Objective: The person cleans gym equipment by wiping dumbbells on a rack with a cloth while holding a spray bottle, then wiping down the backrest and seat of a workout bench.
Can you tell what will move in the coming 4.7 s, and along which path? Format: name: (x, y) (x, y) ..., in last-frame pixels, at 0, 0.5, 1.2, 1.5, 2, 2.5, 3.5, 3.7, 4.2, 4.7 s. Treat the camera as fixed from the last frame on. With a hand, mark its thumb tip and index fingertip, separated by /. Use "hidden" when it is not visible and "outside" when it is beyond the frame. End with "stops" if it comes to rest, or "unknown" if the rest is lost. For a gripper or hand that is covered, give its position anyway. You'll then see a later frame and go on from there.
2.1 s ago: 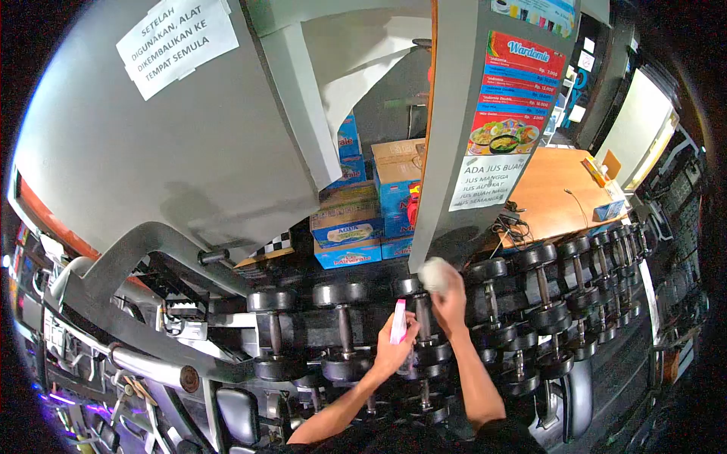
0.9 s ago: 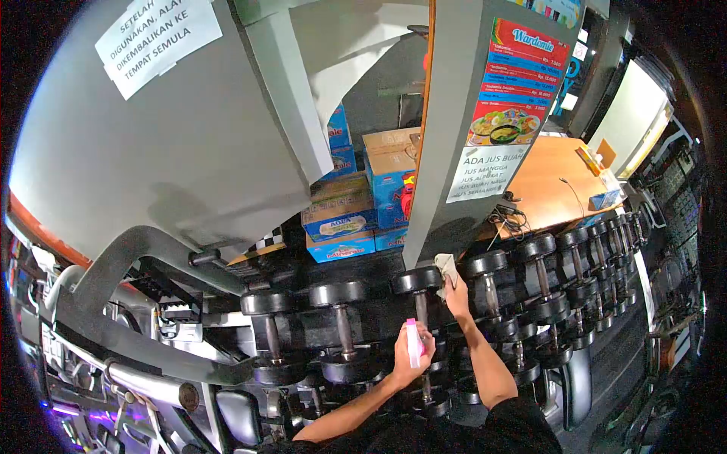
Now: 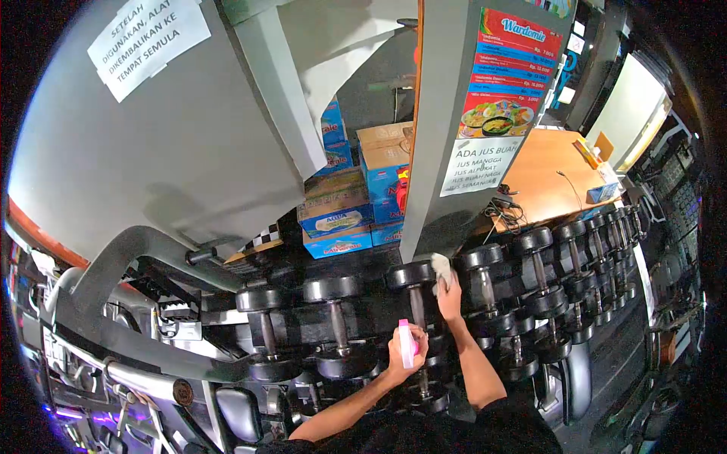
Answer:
pink-topped clear spray bottle: (407, 346) (409, 350) (412, 358) (408, 359) (391, 348) (337, 355) (326, 357) (324, 358) (329, 355) (330, 373)
beige cleaning cloth: (441, 270) (414, 239) (388, 259) (382, 268) (395, 273) (448, 303) (375, 309) (384, 296) (432, 327) (403, 381)
left hand: (425, 335)/(417, 329) (425, 336)/(418, 331) (428, 354)/(422, 339) (423, 345)/(419, 337) (408, 337)/(403, 332) (358, 344)/(349, 332) (346, 347)/(338, 336) (344, 348)/(336, 339) (348, 348)/(340, 336) (347, 368)/(339, 357)
right hand: (439, 277)/(442, 264) (418, 241)/(418, 242) (396, 259)/(392, 257) (390, 264)/(386, 262) (413, 274)/(403, 266) (456, 298)/(451, 295) (385, 299)/(372, 295) (399, 283)/(390, 276) (447, 324)/(439, 314) (420, 379)/(412, 368)

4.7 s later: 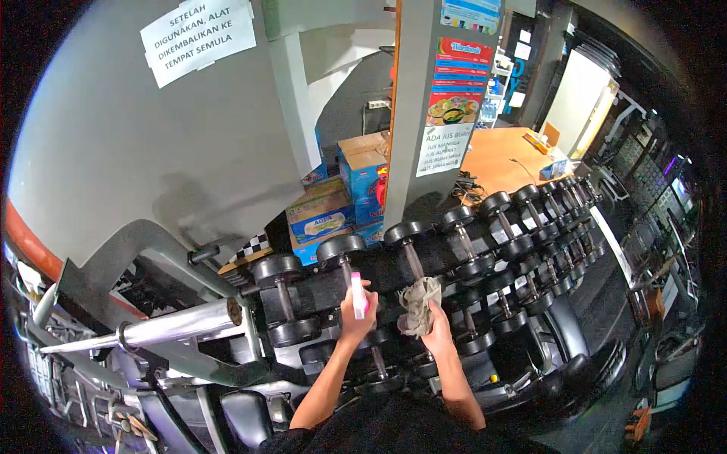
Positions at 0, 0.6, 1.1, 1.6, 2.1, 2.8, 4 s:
pink-topped clear spray bottle: (359, 300) (371, 346) (392, 327) (401, 323) (394, 332) (385, 335) (389, 337)
beige cleaning cloth: (419, 305) (420, 334) (405, 254) (408, 243) (407, 271) (395, 283) (389, 276)
left hand: (374, 291)/(366, 281) (388, 341)/(383, 328) (406, 317)/(398, 308) (415, 315)/(406, 306) (409, 323)/(401, 314) (399, 324)/(391, 315) (401, 324)/(393, 317)
right hand: (433, 298)/(423, 293) (434, 322)/(420, 318) (412, 257)/(400, 250) (422, 245)/(416, 238) (419, 264)/(413, 262) (405, 279)/(403, 275) (396, 273)/(390, 272)

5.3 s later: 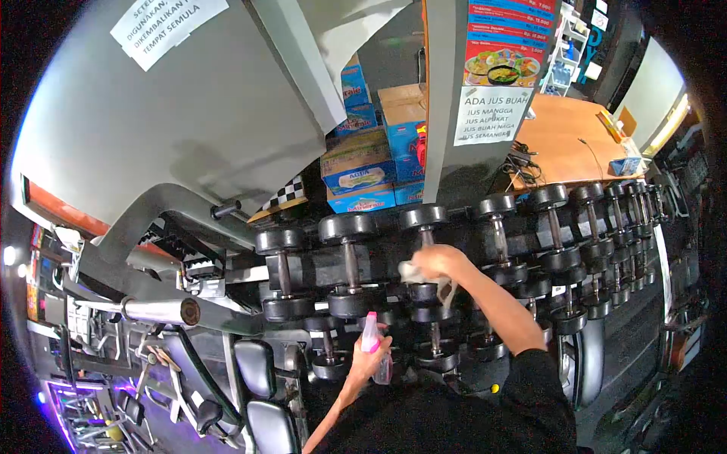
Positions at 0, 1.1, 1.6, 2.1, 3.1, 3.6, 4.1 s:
pink-topped clear spray bottle: (374, 344) (365, 350) (347, 368) (344, 370) (356, 336) (367, 340) (384, 340)
beige cleaning cloth: (418, 276) (460, 242) (450, 253) (446, 259) (408, 280) (420, 280) (488, 290)
left hand: (390, 336)/(385, 324) (380, 339)/(376, 327) (358, 356)/(353, 345) (356, 358)/(351, 346) (373, 328)/(371, 315) (386, 339)/(382, 316) (399, 340)/(404, 320)
right hand: (427, 268)/(427, 270) (468, 236)/(463, 229) (456, 253)/(460, 232) (442, 270)/(445, 253) (415, 278)/(408, 272) (425, 276)/(416, 275) (493, 284)/(490, 270)

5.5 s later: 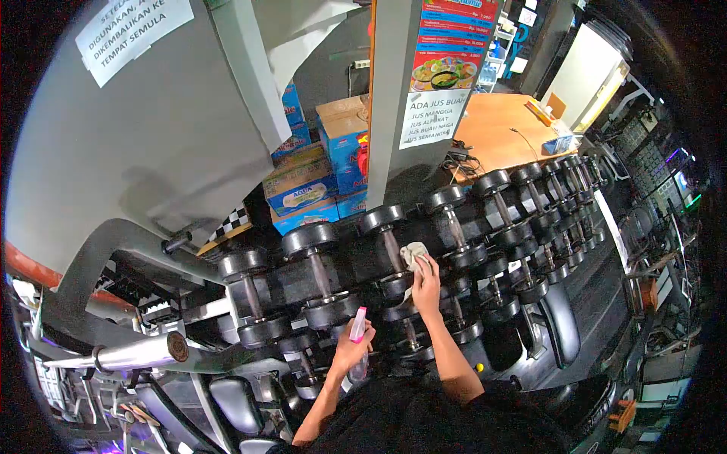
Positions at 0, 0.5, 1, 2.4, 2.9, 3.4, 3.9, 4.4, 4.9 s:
pink-topped clear spray bottle: (358, 339) (362, 341) (363, 342) (363, 347) (360, 344) (353, 351) (353, 353) stops
beige cleaning cloth: (415, 259) (426, 271) (401, 276) (414, 269) (416, 270) (421, 268) (400, 279) (393, 279) (440, 271)
left hand: (373, 326)/(369, 321) (377, 328)/(373, 322) (379, 328)/(374, 323) (378, 335)/(373, 329) (375, 330)/(371, 324) (368, 334)/(363, 329) (367, 337)/(362, 330) (360, 342)/(355, 336) (366, 341)/(362, 334)
right hand: (416, 268)/(417, 255) (431, 275)/(429, 263) (403, 291)/(398, 274) (424, 271)/(422, 260) (416, 274)/(423, 264) (425, 272)/(427, 264) (372, 301)/(374, 296) (401, 286)/(393, 282) (445, 260)/(443, 256)

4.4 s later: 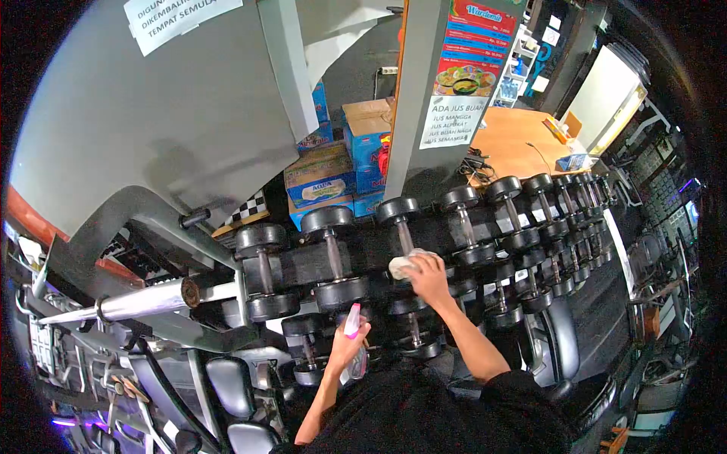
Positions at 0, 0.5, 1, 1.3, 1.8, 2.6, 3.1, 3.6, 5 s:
beige cleaning cloth: (404, 264) (449, 266) (429, 257) (437, 260) (426, 266) (417, 259) (441, 262) (414, 265) (427, 288)
left hand: (366, 322)/(362, 317) (372, 321)/(369, 315) (376, 319)/(373, 312) (375, 317)/(373, 312) (376, 314)/(375, 307) (374, 316)/(373, 311) (374, 319)/(373, 313) (381, 319)/(379, 310) (380, 326)/(378, 316)
right hand: (411, 272)/(404, 267) (455, 255)/(453, 252) (426, 259)/(440, 249) (439, 261)/(444, 257) (424, 274)/(432, 262) (413, 269)/(415, 253) (441, 264)/(445, 258) (414, 278)/(416, 262) (438, 275)/(431, 276)

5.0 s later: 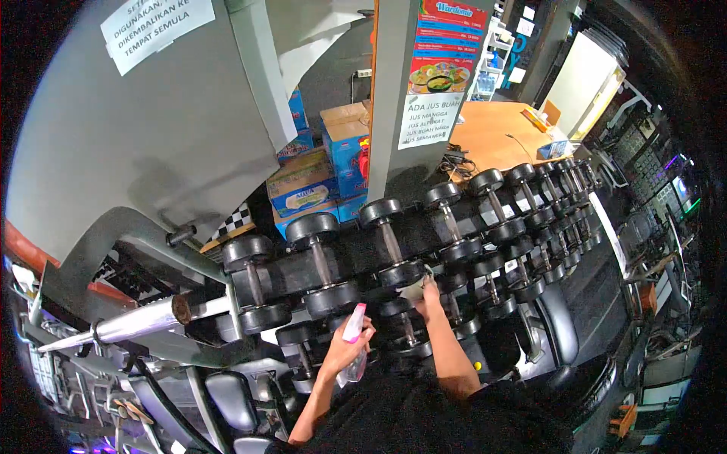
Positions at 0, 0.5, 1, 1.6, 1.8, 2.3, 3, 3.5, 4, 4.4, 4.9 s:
pink-topped clear spray bottle: (352, 339) (356, 340) (345, 345) (354, 342) (358, 344) (355, 342) (354, 340) (355, 337) (359, 341) (364, 336) (336, 343)
beige cleaning cloth: (417, 287) (386, 318) (388, 287) (425, 246) (398, 270) (436, 275) (431, 292) (405, 265) (423, 262) (425, 244) (406, 250)
left hand: (371, 328)/(368, 319) (373, 328)/(371, 319) (360, 332)/(359, 322) (371, 329)/(369, 321) (375, 331)/(373, 322) (372, 329)/(371, 320) (369, 326)/(367, 316) (372, 325)/(370, 315) (376, 328)/(375, 319) (384, 325)/(381, 315) (350, 327)/(348, 315)
right hand: (426, 273)/(420, 275) (394, 304)/(389, 301) (395, 285)/(388, 278) (424, 264)/(426, 251) (399, 284)/(388, 275) (438, 269)/(443, 261) (432, 282)/(436, 273) (411, 272)/(415, 259) (423, 266)/(429, 261) (426, 241)/(432, 232) (407, 253)/(409, 248)

